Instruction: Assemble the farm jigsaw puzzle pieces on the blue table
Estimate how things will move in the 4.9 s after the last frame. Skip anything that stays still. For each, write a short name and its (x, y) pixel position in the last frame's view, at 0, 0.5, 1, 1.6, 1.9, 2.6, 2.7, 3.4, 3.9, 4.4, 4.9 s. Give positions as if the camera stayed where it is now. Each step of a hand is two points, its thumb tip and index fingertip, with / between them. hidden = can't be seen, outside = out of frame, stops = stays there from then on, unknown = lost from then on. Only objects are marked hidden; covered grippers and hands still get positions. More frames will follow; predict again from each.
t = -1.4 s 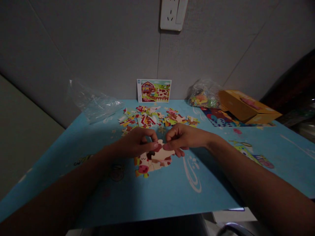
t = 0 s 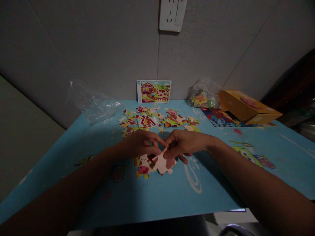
pale pink and brown cow puzzle piece: (163, 163) (167, 121) (169, 120) (172, 117) stops
yellow-green puzzle piece: hidden hidden (144, 130) (144, 130) (144, 130) (144, 130) (144, 130) (142, 129) (145, 123) (155, 134) (156, 139)
left hand: (159, 152)/(164, 147) (158, 157)/(159, 157) (136, 119)/(134, 122) (139, 131)/(133, 125) (134, 121)/(128, 119) (141, 131)/(137, 129) (141, 131)/(137, 130) (141, 132)/(141, 122) (144, 127)/(147, 114) (154, 132)/(152, 128) (154, 136)/(153, 133)
right hand: (164, 160)/(168, 161) (169, 121)/(176, 129) (175, 118)/(181, 125) (165, 124)/(172, 129) (161, 130)/(163, 133) (163, 128)/(165, 133) (163, 128)/(165, 133) (162, 129)/(165, 134) (160, 126)/(159, 126) (157, 135)/(158, 129) (157, 138)/(158, 133)

